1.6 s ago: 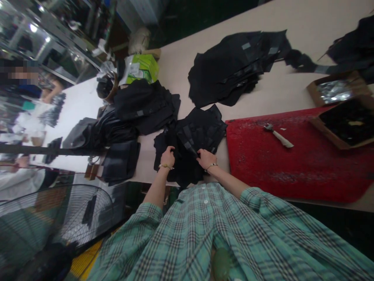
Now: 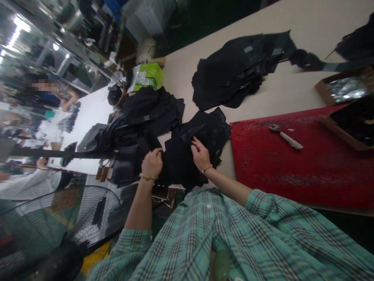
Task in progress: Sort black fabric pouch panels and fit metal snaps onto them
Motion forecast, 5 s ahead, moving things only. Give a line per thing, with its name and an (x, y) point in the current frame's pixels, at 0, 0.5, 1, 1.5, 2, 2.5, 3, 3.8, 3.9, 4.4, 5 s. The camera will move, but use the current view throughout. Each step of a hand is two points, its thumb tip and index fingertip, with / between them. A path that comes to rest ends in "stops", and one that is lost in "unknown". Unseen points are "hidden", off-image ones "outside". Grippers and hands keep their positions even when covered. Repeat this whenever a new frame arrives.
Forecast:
bunch of black fabric panels: (151, 155) (126, 147) (141, 106) stops
bunch of black fabric panels: hidden (183, 158) (181, 156) (181, 155) (182, 155) (183, 155) (184, 155) (183, 156) (183, 157) (157, 162) (180, 160)
left hand: (159, 154)/(161, 151) (118, 154)/(106, 142) (192, 149)/(190, 153) (188, 152)/(186, 151) (198, 147)/(191, 148) (197, 146)/(190, 146) (191, 150)/(191, 151) (180, 160)/(181, 157) (193, 162)/(190, 160) (152, 163)/(149, 151) (187, 159)/(188, 156)
right hand: (194, 147)/(190, 142) (193, 158)/(194, 150) (197, 158)/(196, 158) (198, 156)/(200, 151) (201, 159)/(200, 156) (197, 159)/(197, 155) (198, 163)/(196, 160) (201, 166)/(201, 162) (200, 163)/(198, 163) (204, 154)/(204, 147) (208, 151)/(208, 147)

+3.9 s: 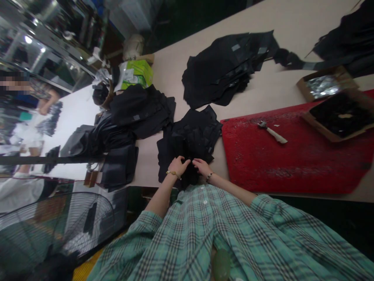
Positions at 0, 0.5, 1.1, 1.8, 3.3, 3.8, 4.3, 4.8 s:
bunch of black fabric panels: (176, 155) (149, 162) (173, 159) (173, 158) (176, 159) stops
left hand: (187, 160)/(183, 159) (144, 163)/(140, 152) (181, 157)/(182, 154) (180, 153)/(182, 156) (176, 157)/(178, 154) (176, 160)/(175, 156) (181, 157)/(181, 156) (183, 160)/(180, 154)
right hand: (193, 161)/(192, 160) (197, 152)/(196, 145) (201, 149)/(201, 145) (191, 160)/(192, 161) (194, 145)/(194, 144) (192, 156)/(192, 150) (190, 164)/(185, 162) (197, 154)/(196, 150)

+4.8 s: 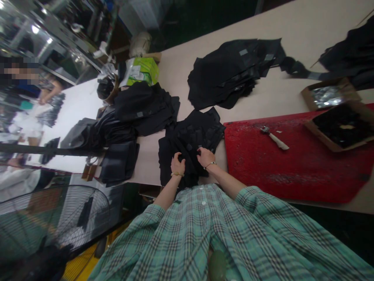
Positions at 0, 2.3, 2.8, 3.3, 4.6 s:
bunch of black fabric panels: (178, 158) (123, 114) stops
left hand: (184, 160)/(181, 154) (178, 144)/(174, 142) (193, 150)/(185, 148) (179, 148)/(175, 141) (196, 154)/(189, 149)
right hand: (198, 155)/(197, 151) (201, 158)/(200, 157) (193, 166)/(194, 160) (193, 166)/(192, 160) (198, 163)/(199, 157)

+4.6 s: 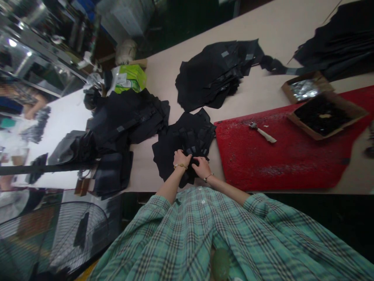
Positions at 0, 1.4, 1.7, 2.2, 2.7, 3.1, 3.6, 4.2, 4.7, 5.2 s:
left hand: (191, 155)/(183, 152) (181, 158)/(184, 152) (193, 154)/(189, 154) (191, 154)/(188, 154) (190, 156)/(188, 154) (191, 156)/(188, 152) (187, 156)/(185, 152) (192, 153)/(187, 153) (189, 155)/(188, 149) (184, 154)/(183, 148)
right hand: (193, 164)/(193, 158) (194, 164)/(194, 157) (194, 163)/(193, 157) (193, 163)/(191, 157) (195, 160)/(192, 158) (193, 162)/(192, 158) (193, 167)/(188, 164) (193, 165)/(192, 158) (196, 162)/(195, 158) (192, 163)/(188, 158)

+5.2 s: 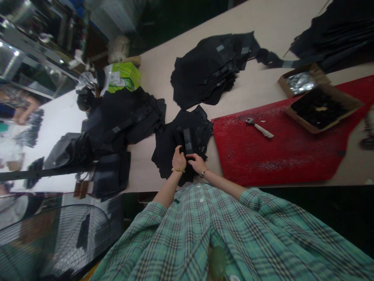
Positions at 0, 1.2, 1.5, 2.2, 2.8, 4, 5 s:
right hand: (190, 161)/(186, 156) (193, 157)/(193, 155) (197, 158)/(197, 153) (194, 158)/(193, 157) (189, 155)/(189, 150) (194, 158)/(196, 151) (195, 158)/(194, 154)

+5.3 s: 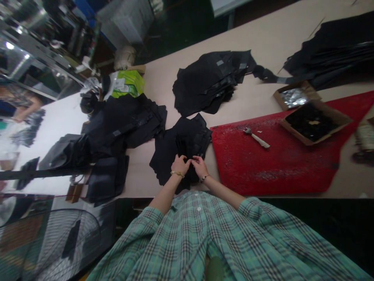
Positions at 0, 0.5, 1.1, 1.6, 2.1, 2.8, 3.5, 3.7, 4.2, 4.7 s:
bunch of black fabric panels: (174, 155) (141, 160) (117, 121) stops
left hand: (190, 160)/(186, 159) (136, 150)/(136, 145) (179, 156)/(174, 153) (178, 157)/(179, 153) (185, 158)/(182, 155) (179, 159)/(183, 153) (179, 159)/(180, 151) (181, 157)/(181, 156) (190, 163)/(188, 158) (184, 158)/(185, 157)
right hand: (192, 161)/(192, 157) (196, 164)/(196, 158) (195, 165)/(194, 160) (187, 166)/(186, 162) (186, 166)/(185, 160) (185, 165)/(186, 159) (182, 165)/(182, 161) (182, 166)/(180, 161) (193, 166)/(193, 160) (195, 166)/(195, 161)

